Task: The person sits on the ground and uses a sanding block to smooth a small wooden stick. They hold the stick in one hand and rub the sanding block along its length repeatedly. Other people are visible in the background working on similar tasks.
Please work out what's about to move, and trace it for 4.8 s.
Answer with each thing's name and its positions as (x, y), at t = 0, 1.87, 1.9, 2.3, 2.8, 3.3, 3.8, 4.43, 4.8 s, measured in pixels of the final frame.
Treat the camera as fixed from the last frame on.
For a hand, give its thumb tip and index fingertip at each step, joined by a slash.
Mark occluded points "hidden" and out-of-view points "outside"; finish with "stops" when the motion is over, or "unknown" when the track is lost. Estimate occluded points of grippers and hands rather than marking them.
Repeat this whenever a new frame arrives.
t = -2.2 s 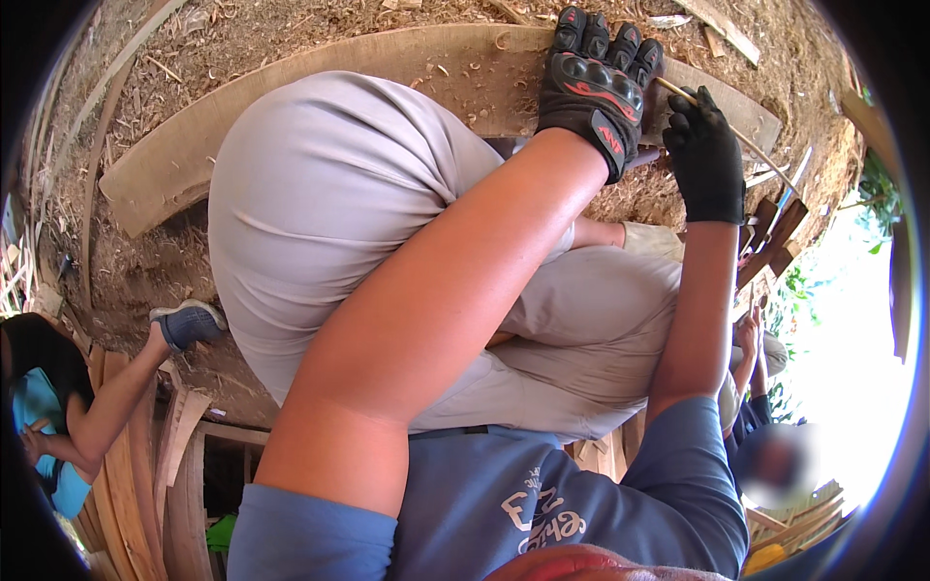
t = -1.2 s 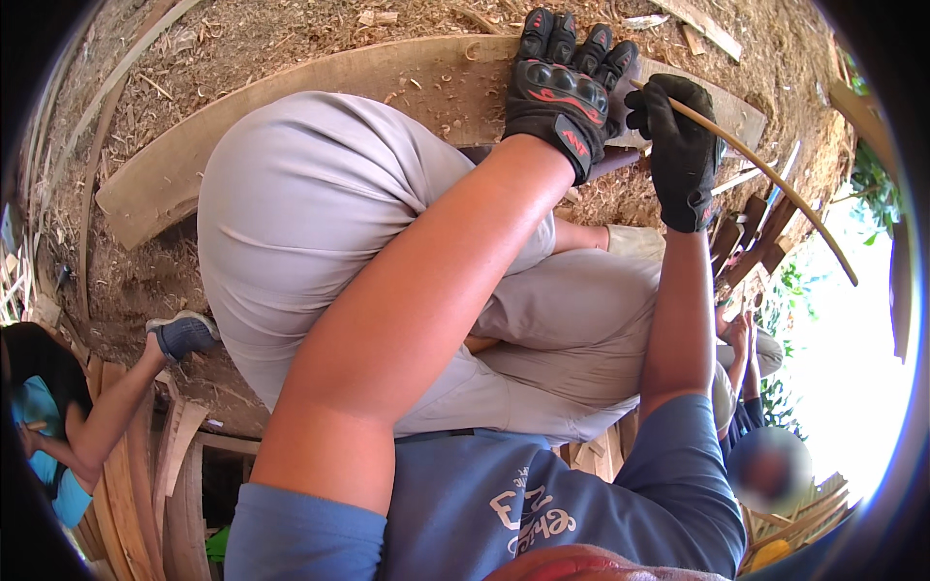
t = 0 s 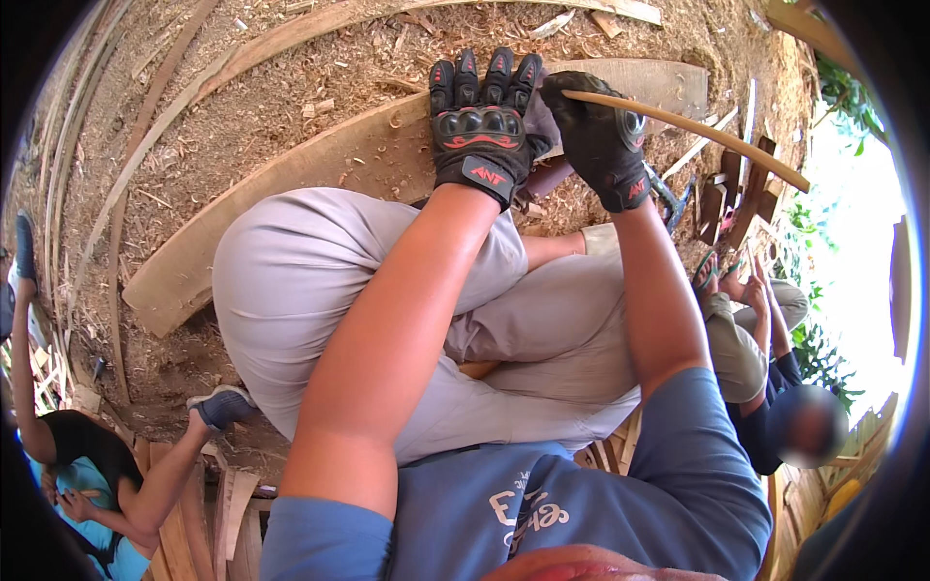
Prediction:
thin wooden stick: (692, 126) (696, 133) (694, 135) (683, 131) (678, 132) (699, 121) (707, 100) (706, 102) (694, 90)
right hand: (547, 110)/(546, 101) (559, 102)/(556, 97) (554, 107)/(550, 103) (550, 111)/(549, 101) (548, 116)/(546, 111) (585, 97)/(578, 88) (694, 78)/(677, 66) (692, 71)/(675, 72) (629, 66)/(615, 57)

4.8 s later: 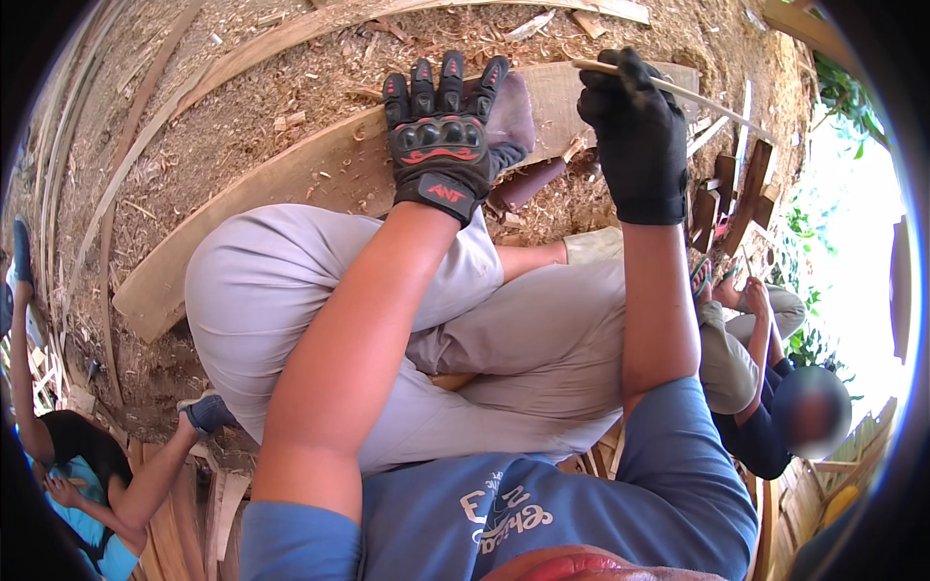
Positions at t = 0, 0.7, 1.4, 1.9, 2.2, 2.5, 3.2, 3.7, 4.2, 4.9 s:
thin wooden stick: (680, 92) (668, 130) (668, 167) (675, 147) (683, 156) (665, 164) (638, 188) (673, 141) stops
right hand: (609, 67)/(594, 58) (536, 104)/(530, 91) (533, 101)/(529, 90) (529, 101)/(521, 92) (542, 96)/(532, 86) (534, 103)/(527, 96) stops

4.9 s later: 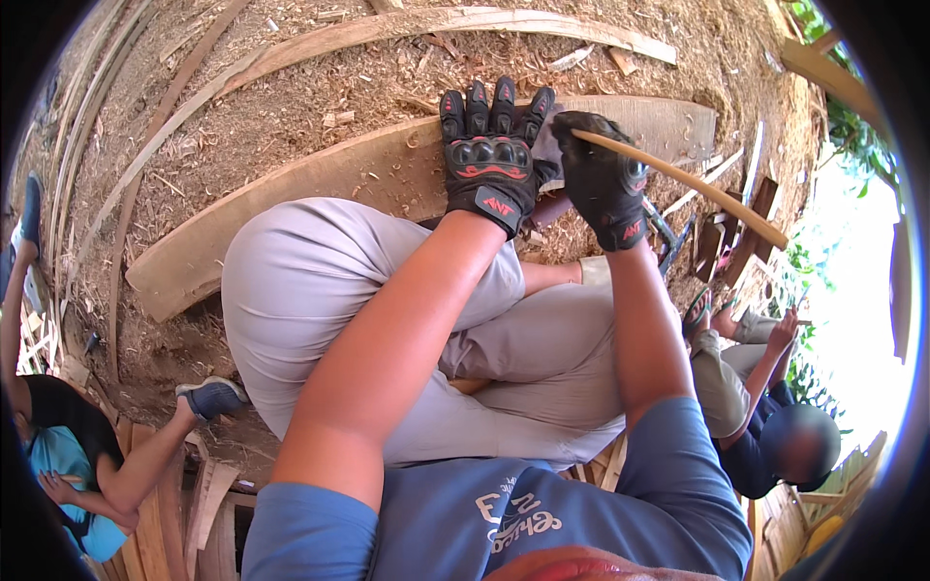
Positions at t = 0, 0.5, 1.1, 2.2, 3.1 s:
thin wooden stick: (686, 177) (680, 175) (675, 146) (699, 163) (678, 158)

